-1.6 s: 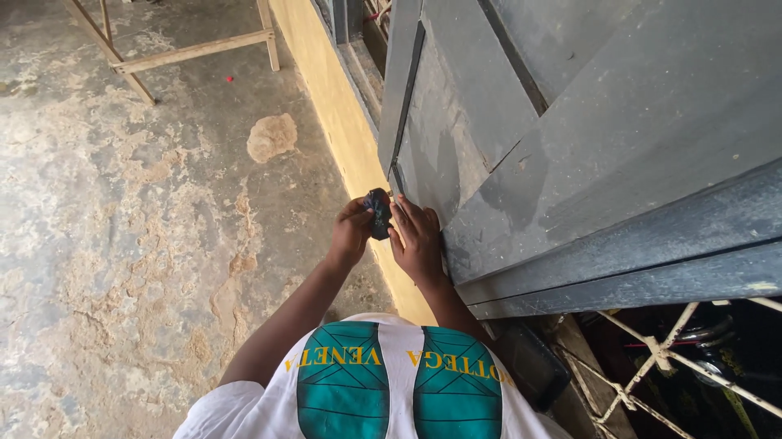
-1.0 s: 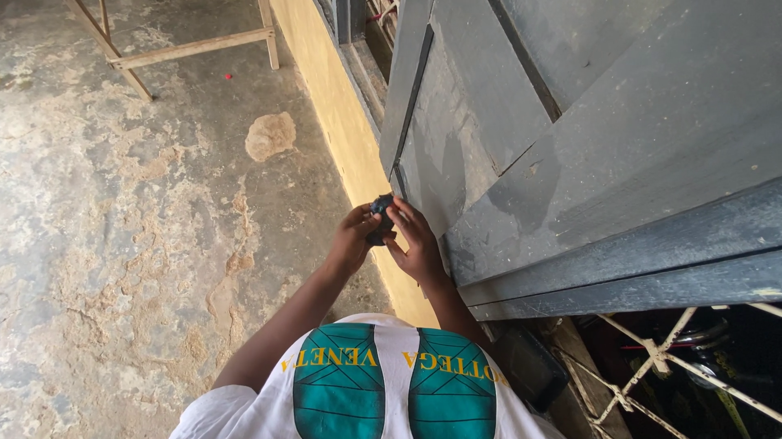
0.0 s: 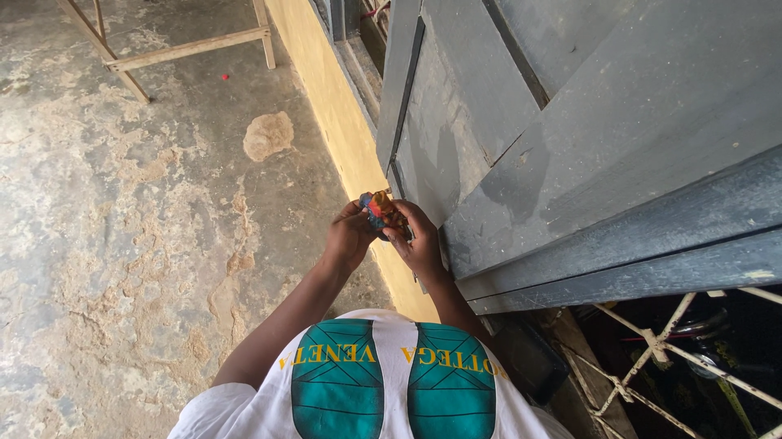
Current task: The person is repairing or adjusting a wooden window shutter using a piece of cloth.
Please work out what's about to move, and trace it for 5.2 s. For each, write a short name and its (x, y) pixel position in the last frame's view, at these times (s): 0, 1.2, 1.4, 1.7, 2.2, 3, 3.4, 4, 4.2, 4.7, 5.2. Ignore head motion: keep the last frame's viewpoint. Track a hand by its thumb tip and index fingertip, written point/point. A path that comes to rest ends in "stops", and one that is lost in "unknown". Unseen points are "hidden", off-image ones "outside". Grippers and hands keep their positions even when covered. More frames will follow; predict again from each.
multicolored patterned cloth: (381, 211) (390, 215) (363, 193) (384, 206) (393, 223) (405, 192) (483, 174) (464, 207) (479, 188) (480, 182) (464, 126)
gray wooden window shutter: (535, 137) (535, 137) (535, 137) (535, 137) (535, 137) (553, 149) (558, 156) (564, 141) (563, 134) (552, 133) (551, 135)
left hand: (364, 209)/(374, 200) (377, 206)/(374, 196) (359, 203)/(353, 195) (389, 217)/(382, 203) (393, 218)/(398, 202) (394, 203)/(413, 169) (471, 185)/(477, 167) (455, 214)/(465, 207) (472, 199)/(483, 192) (470, 179)/(469, 179) (461, 129)/(468, 117)
right hand: (384, 229)/(395, 202) (402, 226)/(408, 194) (397, 233)/(403, 198) (394, 233)/(395, 202) (405, 233)/(402, 214) (427, 248)/(420, 244) (444, 258)/(439, 252) (448, 255)/(442, 246) (447, 254)/(441, 246) (438, 246)/(434, 240) (435, 249)/(429, 241)

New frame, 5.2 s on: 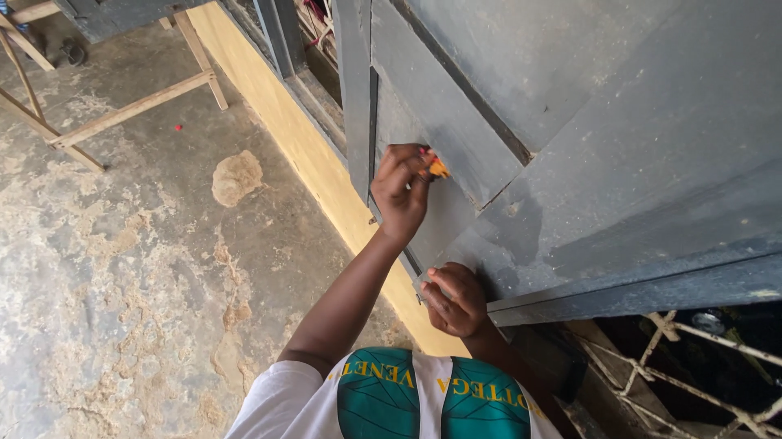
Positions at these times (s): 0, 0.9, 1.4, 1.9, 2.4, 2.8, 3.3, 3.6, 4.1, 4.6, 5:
multicolored patterned cloth: (433, 165) (401, 128) (467, 199) (382, 98) (378, 63) (385, 109) (399, 126) (381, 126) (397, 109) (398, 167) (407, 189)
gray wooden window shutter: (523, 171) (530, 172) (536, 171) (540, 170) (542, 178) (543, 179) (544, 185) (541, 179) (556, 180) (565, 183) (565, 181)
left hand: (429, 167)/(434, 156) (398, 144)/(391, 137) (459, 204)/(459, 209) (375, 113)/(373, 97) (366, 72)/(372, 56) (379, 120)/(380, 107) (397, 136)/(397, 131) (376, 139)/(376, 129) (388, 118)/(389, 108) (392, 169)/(392, 164) (403, 191)/(403, 186)
right hand: (434, 289)/(426, 285) (433, 293)/(424, 284) (433, 291)/(425, 277) (431, 288)/(424, 277) (427, 288)/(421, 277) (420, 277)/(416, 266) (417, 274)/(413, 263) (416, 276)/(412, 266) (430, 280)/(425, 271) (425, 283)/(420, 275) (431, 288)/(426, 281)

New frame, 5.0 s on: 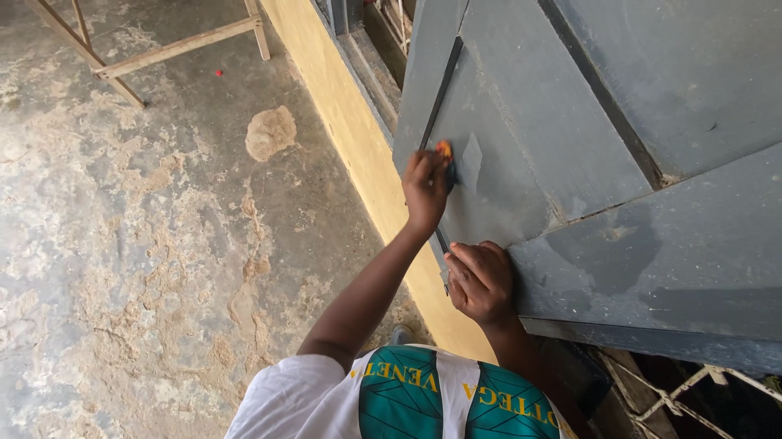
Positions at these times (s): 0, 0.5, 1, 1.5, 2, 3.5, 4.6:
multicolored patterned cloth: (446, 160) (476, 125) (465, 160) (437, 211) (426, 189) (448, 235) (390, 257)
gray wooden window shutter: (623, 174) (623, 173) (618, 169) (614, 175) (612, 172) (604, 186) (599, 186)
left hand: (441, 161)/(442, 156) (469, 120)/(466, 113) (456, 159)/(453, 156) (431, 212)/(431, 209) (421, 188)/(422, 185) (444, 230)/(442, 227) (378, 260)/(387, 237)
right hand: (454, 262)/(450, 253) (459, 267)/(451, 259) (461, 266)/(457, 257) (459, 267)/(455, 258) (456, 267)/(452, 258) (560, 338)/(519, 264) (431, 318)/(435, 290)

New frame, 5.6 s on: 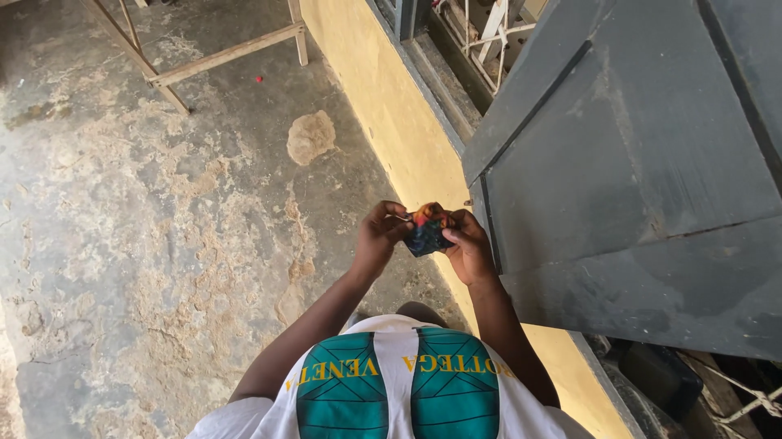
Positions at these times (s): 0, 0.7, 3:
multicolored patterned cloth: (426, 230) (366, 141) hidden
left hand: (409, 225)/(404, 214) (356, 152)/(352, 137) outside
right hand: (447, 232)/(447, 220) (388, 132)/(376, 129) unknown

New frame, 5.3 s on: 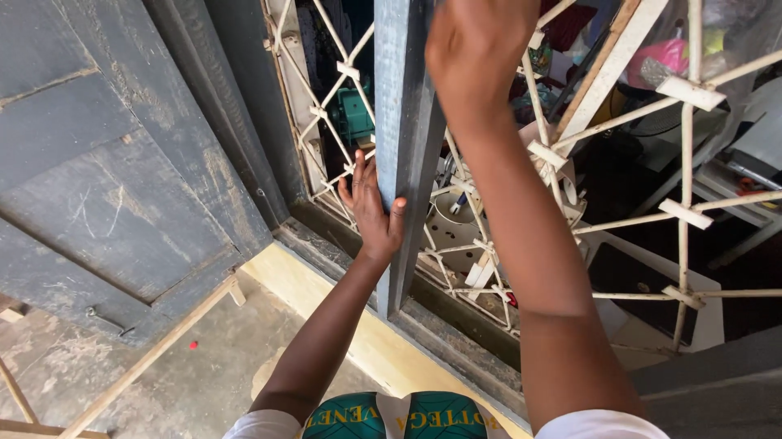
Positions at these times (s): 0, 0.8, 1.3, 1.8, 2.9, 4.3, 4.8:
multicolored patterned cloth: hidden (419, 82) (403, 177) (401, 228) (395, 234) hidden (391, 293)
left hand: (399, 196)/(375, 157) (382, 206)/(373, 167) (379, 208)/(359, 169) (367, 208)/(354, 169) (385, 225)/(379, 193) (394, 233)/(405, 213) (412, 245)/(421, 229)

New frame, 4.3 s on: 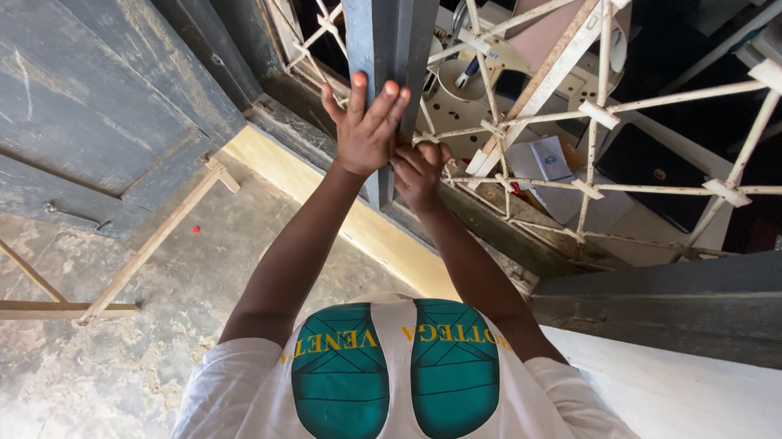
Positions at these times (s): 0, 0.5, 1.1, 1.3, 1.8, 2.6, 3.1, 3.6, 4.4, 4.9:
multicolored patterned cloth: hidden (389, 187) (391, 195) (391, 197) (392, 203) (392, 204) (398, 201) (395, 201) (419, 212) (413, 204)
left hand: (392, 113)/(406, 86) (413, 129)/(425, 108) (423, 140)/(432, 115) (424, 143)/(432, 113) (422, 138)/(431, 110) (420, 151)/(426, 117) (419, 162)/(428, 124) (378, 234)/(390, 209) (370, 263)/(374, 244) (370, 264)/(370, 245)
right hand: (395, 164)/(393, 158) (396, 190)/(395, 187) (396, 181)/(397, 176) (394, 184)/(396, 181) (394, 205)/(394, 206) (398, 212)/(393, 203) (399, 214)/(392, 203) (393, 211)/(390, 199) (412, 225)/(412, 210) (404, 213)/(401, 203)

